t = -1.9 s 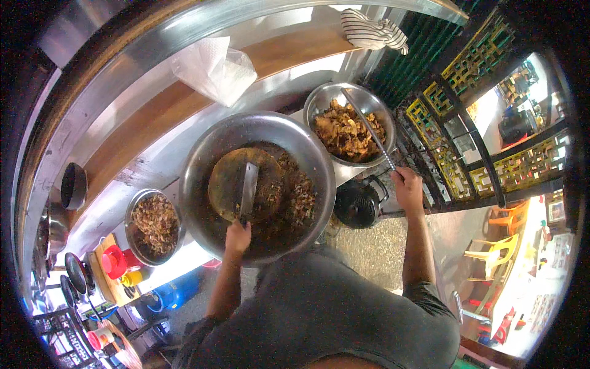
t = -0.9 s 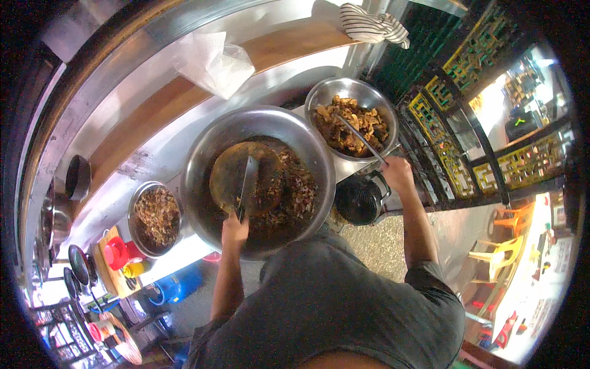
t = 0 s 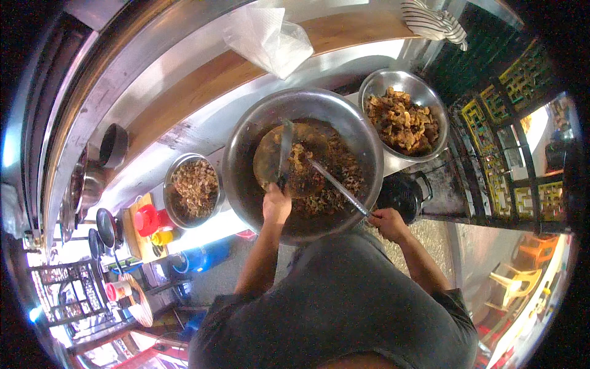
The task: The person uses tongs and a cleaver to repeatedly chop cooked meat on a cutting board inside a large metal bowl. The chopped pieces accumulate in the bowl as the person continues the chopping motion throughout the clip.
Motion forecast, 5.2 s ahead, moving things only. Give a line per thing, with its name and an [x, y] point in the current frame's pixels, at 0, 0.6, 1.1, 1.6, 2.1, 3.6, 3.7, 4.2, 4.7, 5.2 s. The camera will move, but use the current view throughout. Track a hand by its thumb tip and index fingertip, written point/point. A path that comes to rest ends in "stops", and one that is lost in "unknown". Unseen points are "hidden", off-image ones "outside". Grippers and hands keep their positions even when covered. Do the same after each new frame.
steel cleaver with black handle: [285, 154] [286, 165] [277, 149] [284, 163] [287, 155] [291, 161] [303, 166] [272, 164] [275, 166] [287, 165]
long metal tongs: [342, 189] [339, 189] [340, 186] [341, 187] [344, 191] [350, 186] [354, 186] [353, 189] [335, 165] [333, 184]
left hand: [285, 188]/[275, 189] [286, 192]/[274, 193] [284, 185]/[272, 188] [284, 194]/[274, 195] [288, 189]/[276, 189] [298, 196]/[287, 197] [298, 198]/[287, 198] [276, 197]/[265, 199] [278, 208]/[267, 210] [282, 192]/[272, 193]
right hand: [369, 219]/[371, 223] [368, 225]/[373, 226] [368, 220]/[374, 221] [369, 218]/[373, 217] [370, 221]/[373, 221] [376, 218]/[380, 219] [378, 218]/[382, 218] [381, 218]/[384, 222] [364, 197]/[369, 196] [364, 214]/[367, 213]

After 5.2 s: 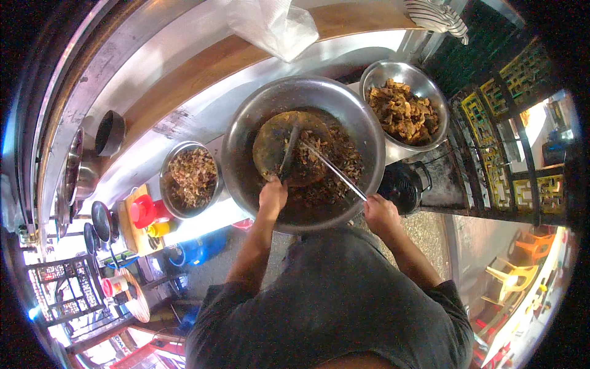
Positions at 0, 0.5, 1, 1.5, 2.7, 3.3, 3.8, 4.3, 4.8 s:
steel cleaver with black handle: [289, 152] [282, 143] [294, 150] [306, 155] [285, 154] [293, 156] [281, 143] [298, 151] [257, 162]
long metal tongs: [336, 172] [337, 175] [346, 185] [351, 189] [345, 165] [352, 173] [347, 177] [365, 177] [358, 157]
left hand: [284, 179]/[274, 181] [287, 177]/[275, 178] [290, 179]/[278, 178] [294, 184]/[283, 183] [282, 185]/[271, 185] [286, 186]/[275, 189] [287, 179]/[275, 180] [295, 184]/[282, 185] [280, 186]/[270, 188]
right hand: [367, 203]/[370, 202] [367, 209]/[369, 208] [375, 218]/[377, 216] [378, 221]/[380, 219] [374, 195]/[380, 195] [386, 207]/[390, 205] [382, 207]/[384, 205] [395, 206]/[397, 206] [383, 188]/[387, 188]

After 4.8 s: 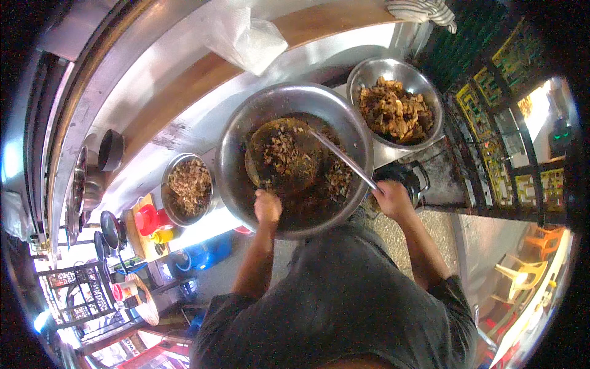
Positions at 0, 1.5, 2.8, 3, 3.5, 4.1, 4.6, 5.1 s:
steel cleaver with black handle: [252, 169] [265, 157] [286, 160] [281, 159] [284, 160] [280, 158] [239, 147] [272, 161]
long metal tongs: [347, 161] [331, 169] [336, 185] [344, 165] [350, 165] [357, 152] [333, 186] [340, 155]
left hand: [275, 191]/[266, 194] [274, 187]/[265, 192] [280, 189]/[268, 188] [282, 188]/[270, 188] [284, 192]/[273, 190] [286, 195]/[275, 192] [249, 175]/[241, 178] [270, 190]/[261, 194]
right hand: [373, 191]/[378, 191] [359, 200]/[364, 199] [365, 215]/[369, 216] [366, 201]/[370, 203] [379, 207]/[383, 206] [386, 193]/[388, 189] [370, 209]/[373, 206] [367, 189]/[371, 187]

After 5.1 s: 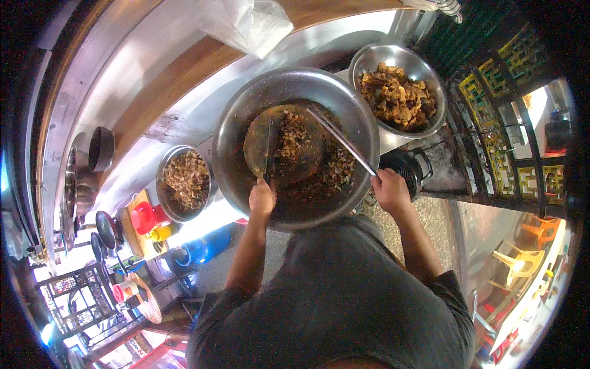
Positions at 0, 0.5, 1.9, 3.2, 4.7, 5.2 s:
steel cleaver with black handle: [270, 150] [271, 140] [272, 151] [291, 148] [273, 140] [293, 151]
long metal tongs: [344, 142] [349, 148] [353, 161] [355, 172] [355, 159] [378, 157]
left hand: [270, 180]/[261, 185] [283, 177]/[270, 178] [272, 182]/[262, 182] [290, 183]/[280, 185] [286, 179]/[273, 177] [286, 185]/[276, 187]
right hand: [373, 178]/[376, 175] [379, 181]/[383, 180] [392, 190]/[396, 191] [388, 201]/[393, 205] [397, 189]/[398, 188] [415, 191]/[418, 191]

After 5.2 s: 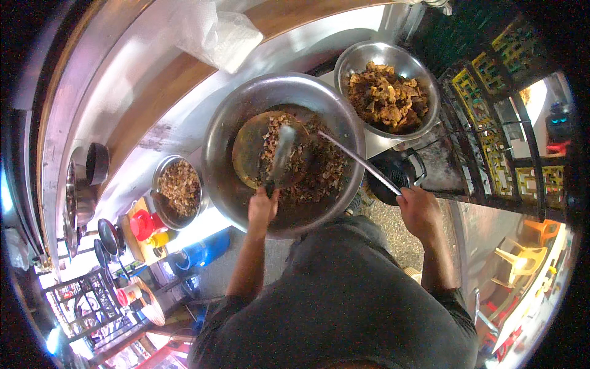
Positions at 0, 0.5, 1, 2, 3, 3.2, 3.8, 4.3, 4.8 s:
steel cleaver with black handle: [280, 158] [260, 157] [266, 154] [270, 176] [259, 154] [250, 152] [252, 154] [259, 157] [251, 159]
long metal tongs: [361, 162] [344, 162] [366, 171] [402, 75] [304, 163] [304, 163] [315, 160] [316, 159] [322, 163]
piece of browned cooked meat: [279, 144] [279, 144] [285, 162] hidden hidden hidden hidden hidden hidden
piece of browned cooked meat: hidden hidden hidden [359, 65] [272, 151] [272, 151] [271, 148] [273, 154] [271, 149]
left hand: [274, 192]/[265, 194] [263, 192]/[256, 190] [258, 182]/[250, 180] [274, 211]/[263, 210] [264, 184]/[255, 187] [263, 183]/[251, 184] [263, 185]/[255, 190] [267, 186]/[256, 189] [271, 189]/[261, 193]
right hand: [401, 196]/[406, 196] [366, 190]/[371, 193] [389, 224]/[394, 221] [438, 91]/[436, 86] [324, 182]/[328, 182] [331, 180]/[336, 179] [354, 182]/[359, 179] [356, 182]/[360, 178] [361, 186]/[365, 183]

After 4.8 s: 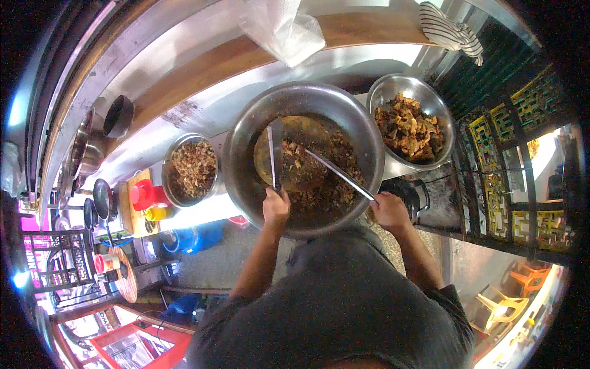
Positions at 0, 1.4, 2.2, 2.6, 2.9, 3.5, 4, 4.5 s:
steel cleaver with black handle: [275, 155] [280, 161] [278, 203] hidden hidden hidden hidden hidden
long metal tongs: [341, 174] [345, 175] [311, 184] hidden hidden hidden hidden hidden
left hand: [286, 189]/[274, 191] [283, 190]/[271, 192] [237, 240]/[233, 233] [206, 286]/[208, 284] [189, 296]/[189, 296] [158, 288]/[160, 287] [102, 266]/[101, 266] [105, 234]/[106, 231]
right hand: [373, 202]/[376, 200] [376, 203]/[379, 203] [299, 205]/[310, 192] [200, 265]/[199, 253] [171, 266]/[171, 256] [122, 248]/[128, 241] [110, 224]/[113, 227] [112, 222]/[115, 225]

